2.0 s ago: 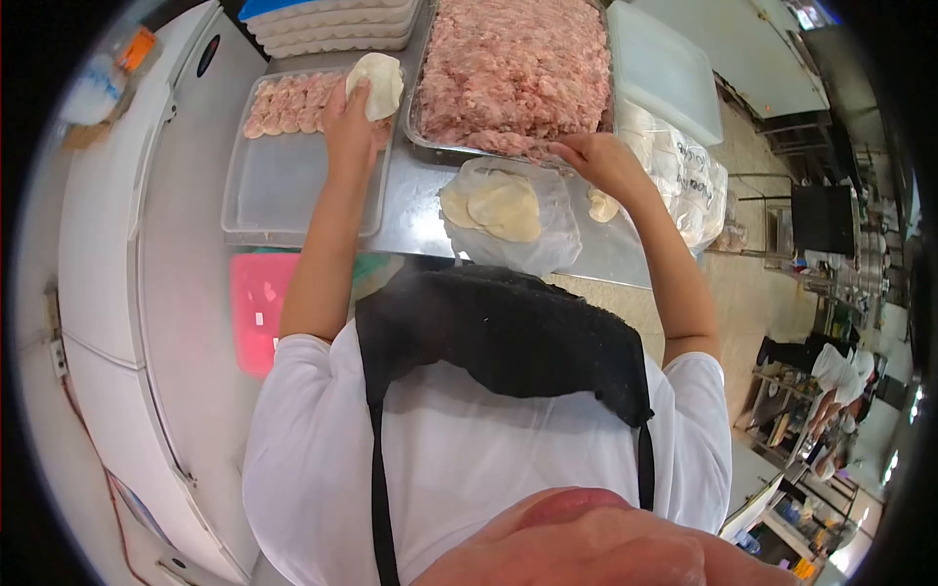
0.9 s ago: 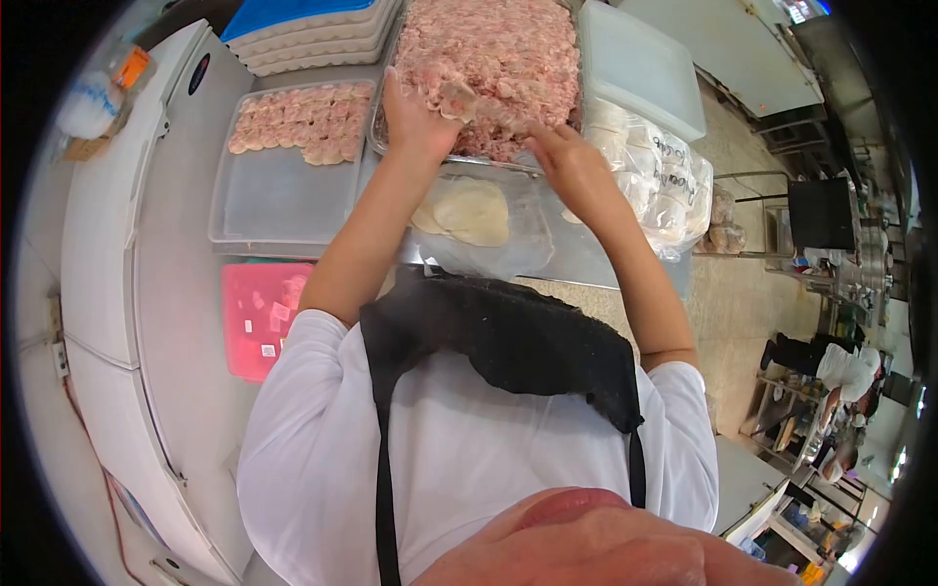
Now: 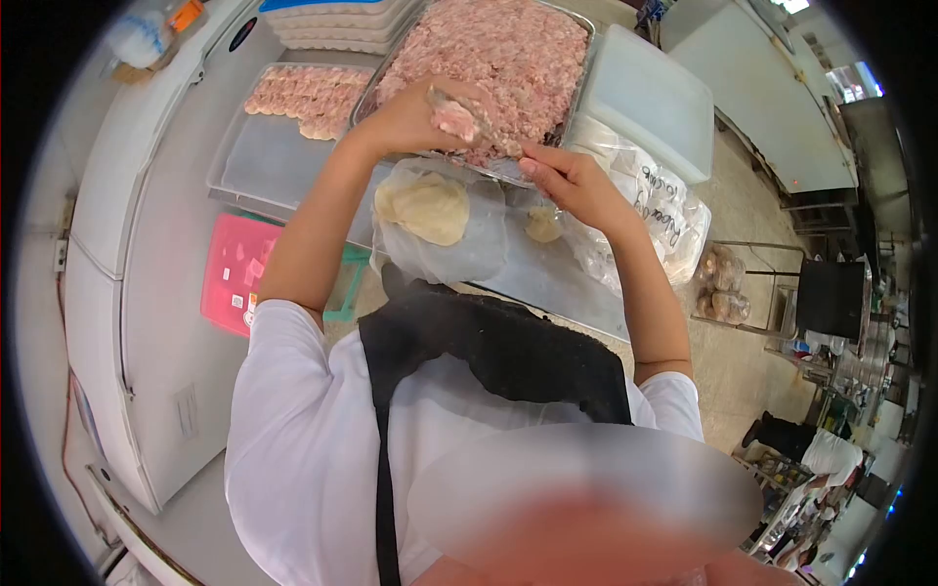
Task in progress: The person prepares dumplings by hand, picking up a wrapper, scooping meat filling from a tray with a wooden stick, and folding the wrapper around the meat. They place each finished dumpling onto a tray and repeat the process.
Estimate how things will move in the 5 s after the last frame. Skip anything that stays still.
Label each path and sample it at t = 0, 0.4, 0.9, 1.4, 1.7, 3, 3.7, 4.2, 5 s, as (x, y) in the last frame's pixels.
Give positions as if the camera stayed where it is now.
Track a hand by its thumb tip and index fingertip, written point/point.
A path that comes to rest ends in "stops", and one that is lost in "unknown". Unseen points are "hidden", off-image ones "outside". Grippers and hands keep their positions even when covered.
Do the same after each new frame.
flat filling spreader stick: (484, 127) (484, 111) (467, 118) (373, 84) (379, 90) (509, 165) (483, 160) (445, 145) (437, 110)
round dumpling wrapper: (456, 120) (438, 103) (432, 103) (332, 84) (249, 104) (296, 126) stops
round dumpling wrapper: hidden hidden hidden hidden hidden (439, 206) (388, 147) (335, 106) (389, 79)
left hand: (470, 155)/(489, 119) (464, 118)/(456, 102) (449, 124)/(452, 86) (338, 107)/(344, 69) (256, 118)/(256, 93) (425, 211)/(427, 198) (367, 131)/(382, 129) (328, 94)/(342, 86) (346, 50)/(403, 51)
right hand: (526, 166)/(520, 155) (528, 141)/(526, 122) (510, 150)/(509, 140) (396, 102)/(410, 90) (383, 122)/(398, 106) (546, 179)/(552, 179) (516, 168)/(528, 173) (468, 146)/(482, 161) (469, 137)/(478, 126)

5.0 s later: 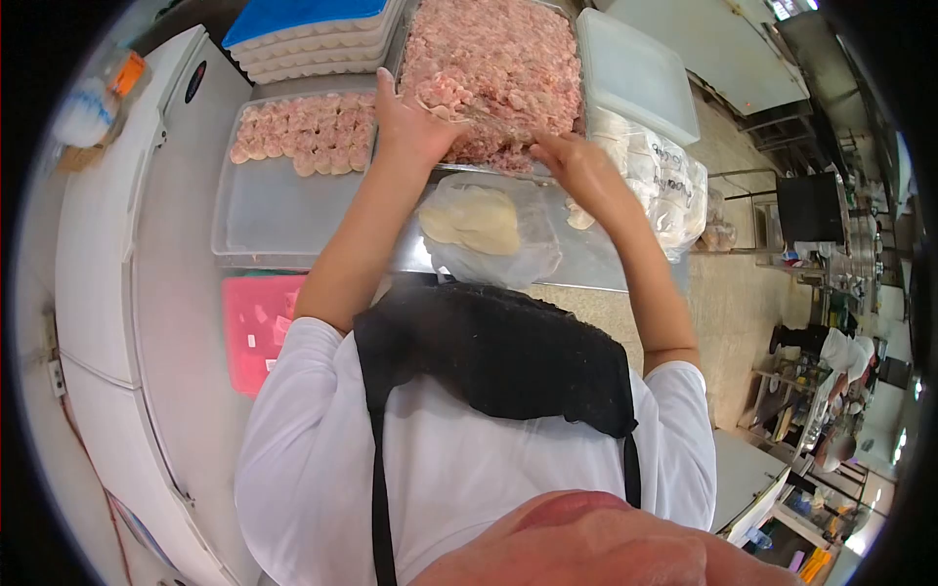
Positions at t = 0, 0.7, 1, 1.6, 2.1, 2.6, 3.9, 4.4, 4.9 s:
flat filling spreader stick: (498, 127) (589, 146) (568, 142) (585, 125) (508, 109) (446, 107) (575, 153) (551, 163) (520, 159)
round dumpling wrapper: (440, 100) (532, 118) (524, 136) (522, 119) (432, 112) (257, 157) (288, 164) stops
round dumpling wrapper: hidden hidden hidden hidden hidden hidden (497, 218) (464, 176) (398, 134)
left hand: (388, 71)/(442, 67) (566, 138)/(567, 88) (552, 150)/(533, 126) (558, 143)/(549, 107) (464, 142)/(446, 91) (264, 173)/(250, 152) (483, 218)/(483, 207) (452, 155)/(454, 145) (377, 116)/(393, 107)
right hand: (541, 153)/(542, 140) (630, 162)/(614, 155) (604, 153)/(594, 139) (628, 157)/(614, 147) (571, 132)/(565, 117) (478, 137)/(480, 127) (588, 138)/(591, 140) (575, 160)/(575, 160) (534, 170)/(553, 179)

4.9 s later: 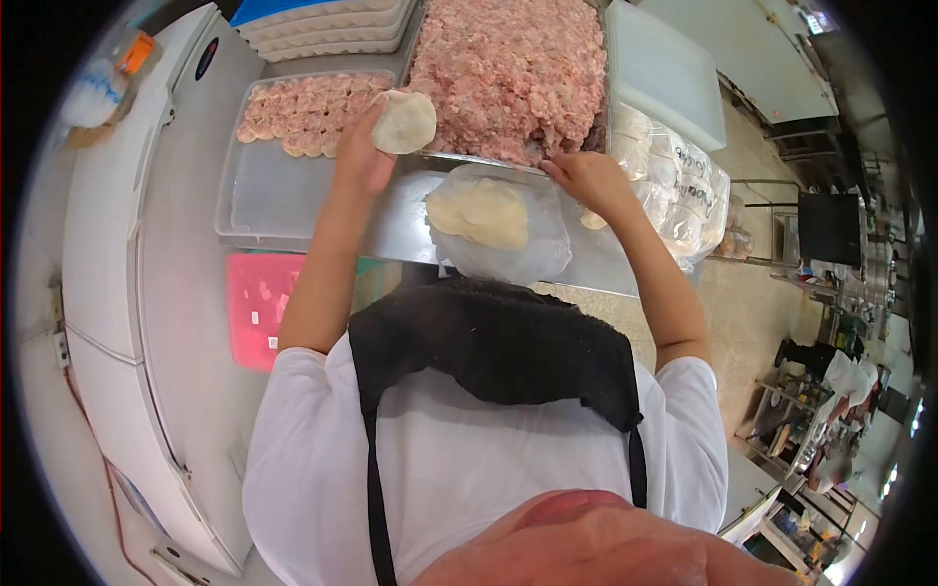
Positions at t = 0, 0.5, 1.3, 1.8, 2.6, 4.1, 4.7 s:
flat filling spreader stick: (533, 154) (489, 103) (566, 120) (617, 128) (568, 123) (493, 117) (582, 150)
round dumpling wrapper: (405, 122) (454, 71) (507, 91) (580, 109) (494, 104) (269, 154) (278, 147)
left hand: (383, 103)/(401, 93) (401, 42)/(456, 37) (461, 47)/(511, 49) (603, 117)/(583, 62) (518, 125)/(494, 88) (274, 158)/(259, 145) (414, 169)/(413, 147)
right hand: (548, 167)/(567, 177) (515, 129)/(522, 123) (611, 156)/(609, 139) (665, 148)/(641, 144) (611, 146)/(606, 132) (520, 157)/(523, 150) (606, 149)/(625, 156)

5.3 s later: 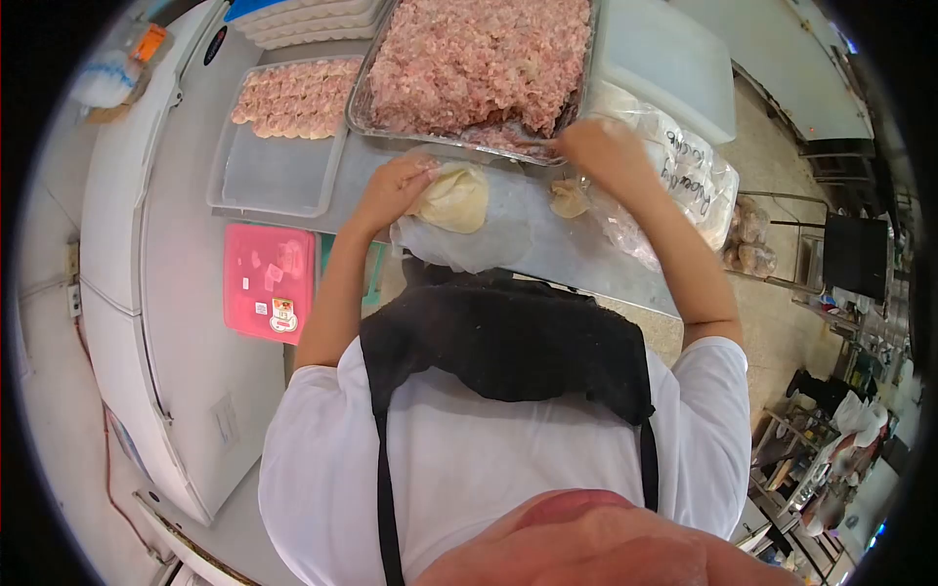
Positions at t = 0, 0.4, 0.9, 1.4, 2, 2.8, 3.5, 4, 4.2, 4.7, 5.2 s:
flat filling spreader stick: (531, 144) (537, 127) (445, 68) (435, 80) (524, 81) (543, 100) (347, 107) (347, 118) (428, 121) (523, 146) (545, 152)
round dumpling wrapper: (451, 192) (372, 126) (379, 82) (392, 52) (448, 54) (447, 85) (289, 119) (224, 148) (231, 144) (240, 138) (250, 131)
left hand: (433, 175)/(433, 169) (357, 113)/(368, 101) (351, 65)/(381, 53) (337, 23)/(405, 14) (471, 74)/(461, 17) (474, 105)/(456, 91) (315, 137)/(315, 104) (233, 159)/(229, 141) (242, 150)/(231, 137) (263, 135)/(252, 120) (443, 202)/(450, 183)
right hand: (572, 148)/(577, 151) (564, 133)/(580, 137) (457, 92)/(461, 113) (479, 117)/(484, 97) (578, 108)/(565, 103) (587, 122)/(587, 111) (395, 120)/(402, 93) (367, 149)/(388, 131) (445, 170)/(460, 162) (543, 149)/(567, 151) (567, 170)/(572, 175)

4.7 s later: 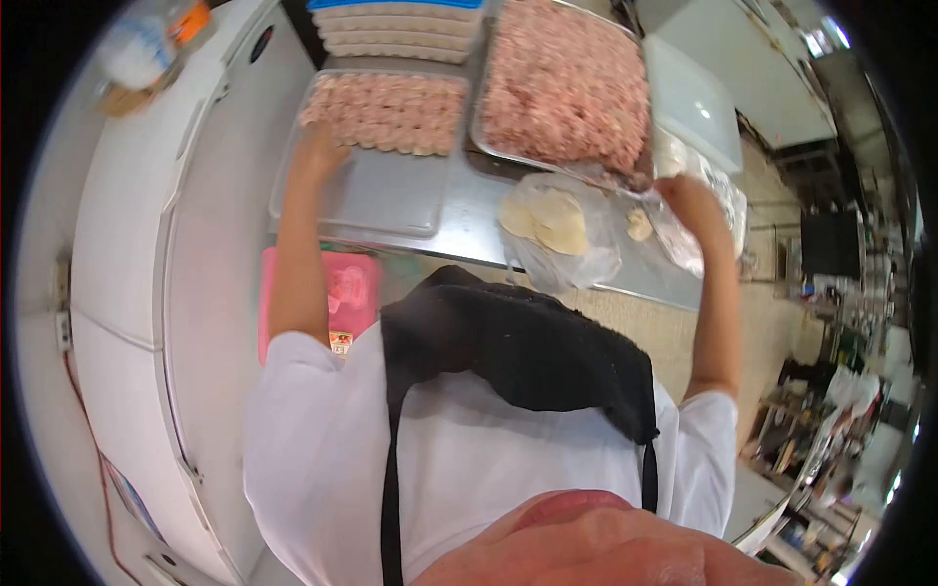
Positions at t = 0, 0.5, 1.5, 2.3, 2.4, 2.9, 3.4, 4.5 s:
flat filling spreader stick: (636, 183) (646, 189) (602, 170) (600, 118) (600, 100) (663, 118) (645, 131) (630, 150)
round dumpling wrapper: hidden (593, 224) (523, 115) (562, 76) (571, 77) (651, 104) (642, 117) (645, 131)
left hand: (354, 142)/(337, 124) (566, 226)/(572, 209) (486, 104)/(490, 97) (522, 36)/(554, 49) (539, 33)/(563, 42) (620, 117)/(621, 72) (625, 132)/(591, 102) (631, 144)/(599, 112)
right hand: (658, 187)/(666, 189) (662, 203)/(663, 207) (629, 176)/(630, 187) (643, 155)/(641, 138) (641, 145)/(640, 126) (702, 160)/(687, 153) (677, 155)/(670, 139) (662, 169)/(656, 160)

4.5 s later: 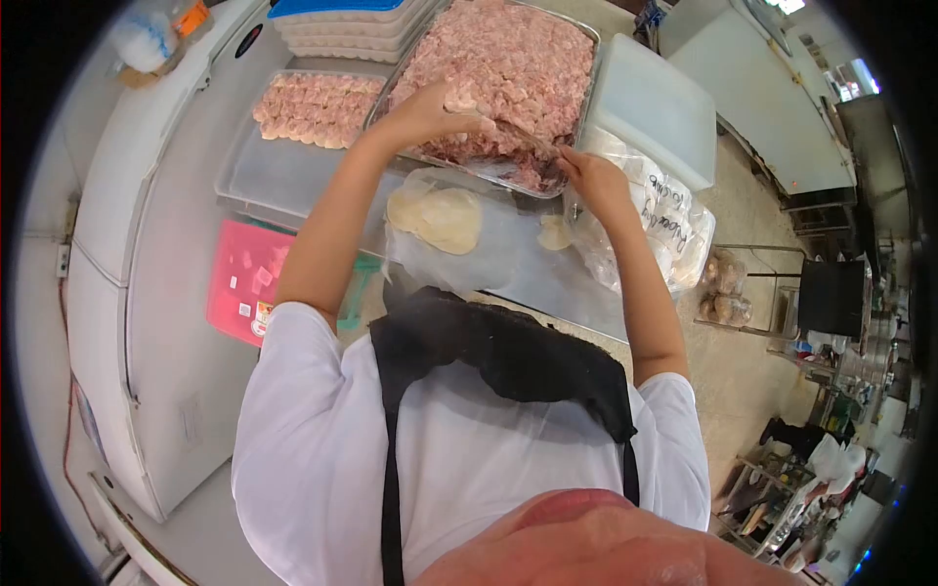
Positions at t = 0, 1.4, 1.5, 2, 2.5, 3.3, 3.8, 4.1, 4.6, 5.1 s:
flat filling spreader stick: (528, 141) (426, 119) (430, 124) (447, 123) (533, 141) (569, 162) (507, 174) (535, 159) (522, 132) (479, 114)
round dumpling wrapper: (463, 100) (242, 128) (247, 120) (253, 127) stops
round dumpling wrapper: hidden hidden hidden hidden hidden (453, 215) (446, 203) (420, 157) (422, 111) (426, 90)
left hand: (484, 124)/(466, 96) (243, 134)/(237, 121) (246, 129)/(242, 117) (248, 129)/(244, 112) (265, 127)/(264, 101) (441, 196)/(438, 190) (440, 181)/(447, 177) (404, 142)/(419, 150) (407, 97)/(420, 97) (395, 53)/(444, 52)
right hand: (567, 162)/(565, 153) (435, 162)/(445, 159) (438, 170)/(447, 165) (454, 169)/(464, 161) (553, 161)/(568, 158) (583, 162)/(593, 168) (525, 183)/(540, 191) (562, 159)/(585, 168) (540, 151)/(533, 166) (509, 147)/(514, 130)

